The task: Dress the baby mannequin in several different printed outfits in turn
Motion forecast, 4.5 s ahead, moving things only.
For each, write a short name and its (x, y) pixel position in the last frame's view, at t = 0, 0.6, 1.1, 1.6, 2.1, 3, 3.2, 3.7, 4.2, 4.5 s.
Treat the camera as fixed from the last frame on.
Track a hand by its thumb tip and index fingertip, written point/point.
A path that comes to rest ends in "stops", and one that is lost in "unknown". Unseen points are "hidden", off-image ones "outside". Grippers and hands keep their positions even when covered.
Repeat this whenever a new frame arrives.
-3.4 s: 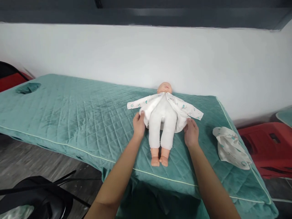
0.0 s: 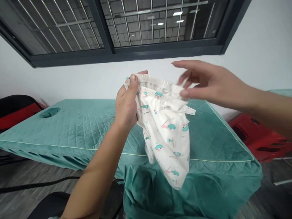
white printed baby pants: (165, 125) (158, 118) (163, 126) (168, 131) (163, 132) (168, 127) (161, 125) (162, 128) (167, 133) (172, 143)
left hand: (135, 73)/(148, 73) (145, 93)/(150, 95) (158, 107)/(157, 109) (174, 135)/(174, 131) (162, 115)/(167, 117) (166, 129)/(169, 122) (160, 114)/(161, 112) (161, 117)/(165, 117) (171, 120)/(175, 123) (178, 132)/(176, 135)
right hand: (178, 98)/(170, 66) (167, 103)/(171, 105) (170, 108)/(174, 110) (172, 107)/(175, 111) (167, 115)/(166, 116) (169, 106)/(163, 110) (164, 118)/(161, 125) (166, 113)/(161, 116) (176, 119)/(170, 121) (176, 138)/(174, 136)

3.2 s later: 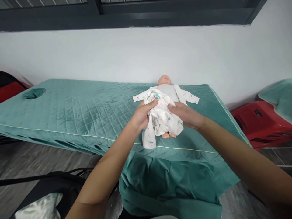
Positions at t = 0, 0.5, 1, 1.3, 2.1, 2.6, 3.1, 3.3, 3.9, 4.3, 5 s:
white printed baby pants: (161, 116) (162, 119) (167, 124) (171, 134) (170, 138) (167, 130) (169, 124) (169, 122) (163, 120) stops
left hand: (160, 100)/(162, 98) (161, 105)/(166, 104) (173, 109)/(176, 113) (178, 122)/(175, 125) (181, 130)/(178, 130) (175, 119)/(176, 115) (172, 110)/(176, 108) (173, 109)/(176, 106) (156, 111)/(156, 108) (156, 112)/(156, 107) (159, 118)/(161, 113)
right hand: (165, 106)/(160, 114) (168, 100)/(162, 103) (180, 108)/(172, 109) (176, 129)/(173, 127) (180, 130)/(178, 128) (181, 124)/(181, 123) (180, 117)/(179, 116) (180, 114)/(179, 113) (178, 114)/(179, 110) (161, 110)/(160, 110) (160, 105)/(162, 106)

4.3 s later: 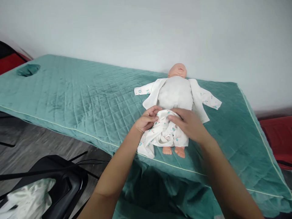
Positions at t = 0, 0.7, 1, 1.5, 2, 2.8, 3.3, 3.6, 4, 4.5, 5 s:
white printed baby pants: (163, 131) (166, 131) (164, 131) (166, 131) (165, 130) (168, 128) (166, 131) (168, 129) (170, 130) (166, 130) (169, 133)
left hand: (160, 119)/(161, 111) (163, 129)/(167, 120) (158, 121)/(161, 118) (161, 130)/(168, 115) (159, 122)/(165, 114) (161, 126)/(167, 117) (157, 118)/(162, 114) (160, 122)/(166, 118) (160, 124)/(166, 118) (158, 116)/(162, 113) (165, 126)/(166, 118)
right hand: (167, 118)/(167, 116) (167, 110)/(171, 111) (162, 116)/(163, 116) (172, 119)/(168, 112) (167, 117)/(167, 115) (168, 116)/(167, 112) (165, 131)/(156, 119) (167, 119)/(163, 115) (166, 119)/(164, 116) (166, 131)/(157, 121) (167, 125)/(165, 118)

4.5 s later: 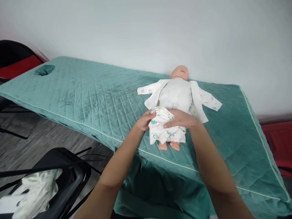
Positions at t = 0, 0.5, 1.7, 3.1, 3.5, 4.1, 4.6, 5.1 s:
white printed baby pants: (164, 127) (166, 130) (166, 144) (169, 124) (170, 125) (170, 130) (169, 130) (170, 125)
left hand: (157, 113)/(161, 111) (163, 122)/(165, 115) (159, 149)/(157, 148) (159, 109)/(160, 104) (158, 112)/(161, 108) (159, 117)/(159, 117) (158, 121)/(156, 120) (158, 111)/(154, 112)
right hand: (163, 127)/(156, 118) (165, 122)/(163, 116) (168, 131)/(167, 128) (170, 118)/(170, 117) (177, 114)/(177, 116) (187, 127)/(189, 126) (182, 130)/(186, 131) (188, 116)/(189, 119)

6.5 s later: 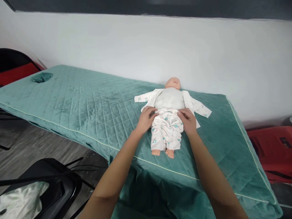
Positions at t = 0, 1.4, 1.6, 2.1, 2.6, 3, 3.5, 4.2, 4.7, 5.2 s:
left hand: (158, 114)/(158, 112) (157, 105)/(155, 109) (157, 106)/(155, 109) (155, 106)/(155, 109) (151, 104)/(151, 106) (155, 112)/(156, 110) (154, 113)/(157, 111) (155, 111)/(159, 109) (155, 110)/(158, 109) (155, 104)/(155, 107)
right hand: (178, 113)/(177, 113) (183, 109)/(182, 110) (181, 110)/(182, 112) (180, 120)/(182, 118) (183, 115)/(186, 116) (179, 120)/(180, 117) (177, 116)/(175, 112) (179, 113)/(178, 113) (177, 116)/(176, 112) (176, 114)/(175, 112)

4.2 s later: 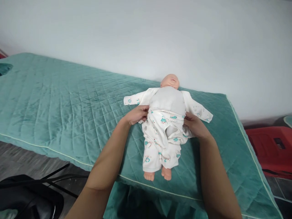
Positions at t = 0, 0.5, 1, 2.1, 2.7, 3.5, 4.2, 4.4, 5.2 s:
left hand: (150, 117)/(154, 114) (150, 116)/(153, 114) (150, 109)/(149, 111) (151, 104)/(151, 105) (157, 110)/(153, 106) (156, 99)/(151, 101) (153, 101)/(151, 104) (153, 100)/(151, 104) (150, 108)/(150, 107)
right hand: (179, 120)/(178, 119) (176, 125)/(175, 118) (175, 121)/(174, 117) (176, 116)/(176, 118) (174, 119)/(178, 120) (178, 102)/(179, 105) (180, 108)/(182, 109) (180, 107)/(183, 110) (179, 116)/(179, 114)

